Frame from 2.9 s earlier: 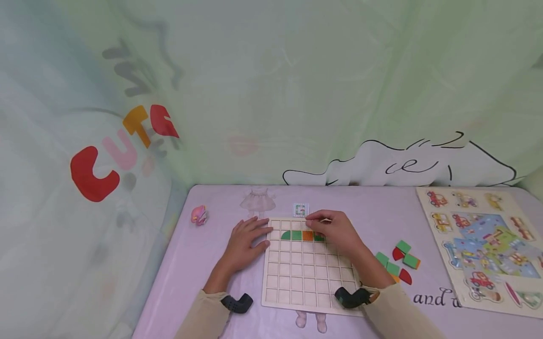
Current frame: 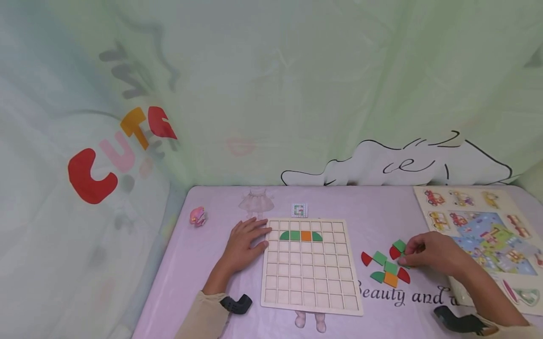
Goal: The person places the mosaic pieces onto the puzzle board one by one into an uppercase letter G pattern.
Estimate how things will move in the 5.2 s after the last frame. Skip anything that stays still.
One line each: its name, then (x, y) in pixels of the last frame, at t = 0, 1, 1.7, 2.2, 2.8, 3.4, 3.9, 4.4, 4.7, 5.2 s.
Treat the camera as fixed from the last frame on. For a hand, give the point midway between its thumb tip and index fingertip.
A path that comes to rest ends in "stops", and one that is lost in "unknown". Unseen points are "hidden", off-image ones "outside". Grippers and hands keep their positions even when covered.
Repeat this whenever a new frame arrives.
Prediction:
green square mosaic tile: (402, 260) (328, 239) (292, 244) (285, 244) stops
right hand: (414, 257) (339, 235) (305, 240) (298, 241) (297, 243) (297, 243) (297, 243) (298, 243) (300, 245) (333, 239)

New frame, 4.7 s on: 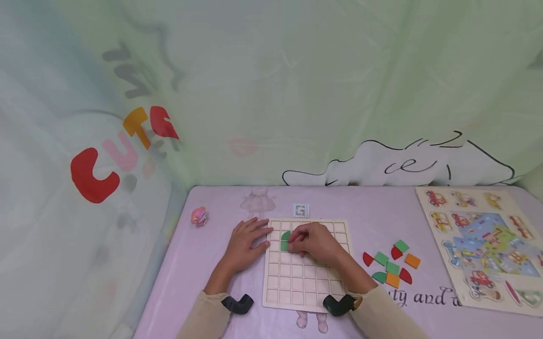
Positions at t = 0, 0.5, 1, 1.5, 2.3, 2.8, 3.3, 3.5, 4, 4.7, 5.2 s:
orange square mosaic tile: (393, 281) (393, 281) (393, 281) (393, 281) (389, 280) (387, 280) (386, 278) (387, 278) (387, 275) (341, 257) (305, 251)
right hand: (301, 245) (334, 240) (385, 258) (405, 278) (403, 277) (401, 276) (400, 277) (401, 277) (402, 272) (356, 255) (319, 249)

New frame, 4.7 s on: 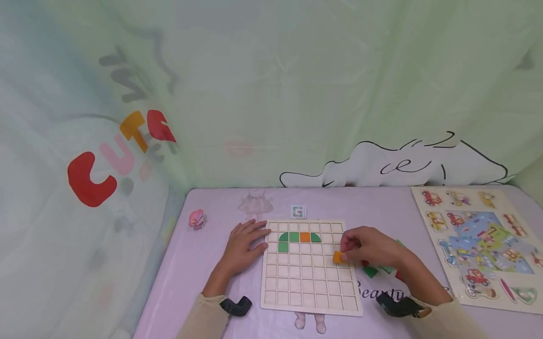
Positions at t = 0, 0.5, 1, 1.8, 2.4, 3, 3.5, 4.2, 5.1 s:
orange square mosaic tile: (339, 257) (303, 252) (284, 257) stops
right hand: (353, 255) (316, 250) (298, 253) (296, 255) (296, 256) (297, 256) (297, 256) (308, 252) (395, 235)

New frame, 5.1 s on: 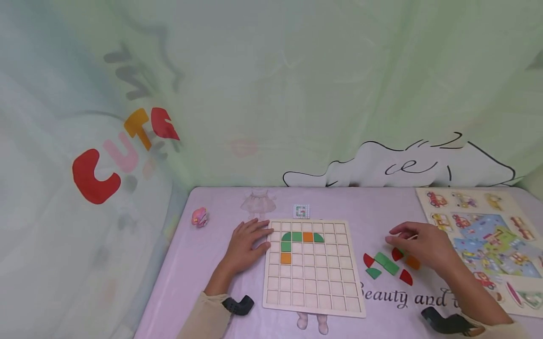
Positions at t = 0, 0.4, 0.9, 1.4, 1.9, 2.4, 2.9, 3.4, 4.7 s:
green square mosaic tile: (402, 247) (402, 247) (402, 247) (399, 247) (377, 239) (331, 251) (300, 261) (285, 267) (285, 270)
right hand: (399, 237) (411, 242) (411, 245) (411, 247) (387, 237) (341, 251) (312, 260) (298, 265) (298, 270)

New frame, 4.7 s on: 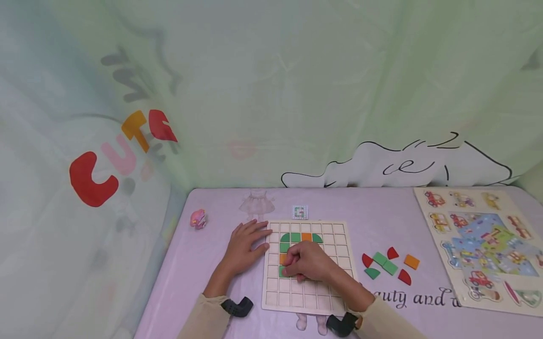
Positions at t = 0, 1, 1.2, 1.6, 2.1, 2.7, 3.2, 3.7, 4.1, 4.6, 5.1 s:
right hand: (297, 270) (298, 271) (299, 271) (298, 270) (314, 265) (361, 251) (372, 258) (377, 259) stops

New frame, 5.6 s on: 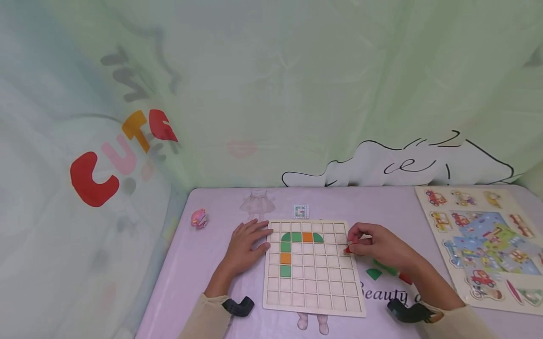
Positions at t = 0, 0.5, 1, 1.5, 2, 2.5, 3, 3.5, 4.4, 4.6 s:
red quarter-circle mosaic tile: (348, 250) (317, 255) (295, 275) (287, 283) stops
right hand: (359, 244) (326, 255) (305, 272) (299, 280) (298, 281) (298, 281) (301, 280) (305, 279) (367, 259) (382, 260)

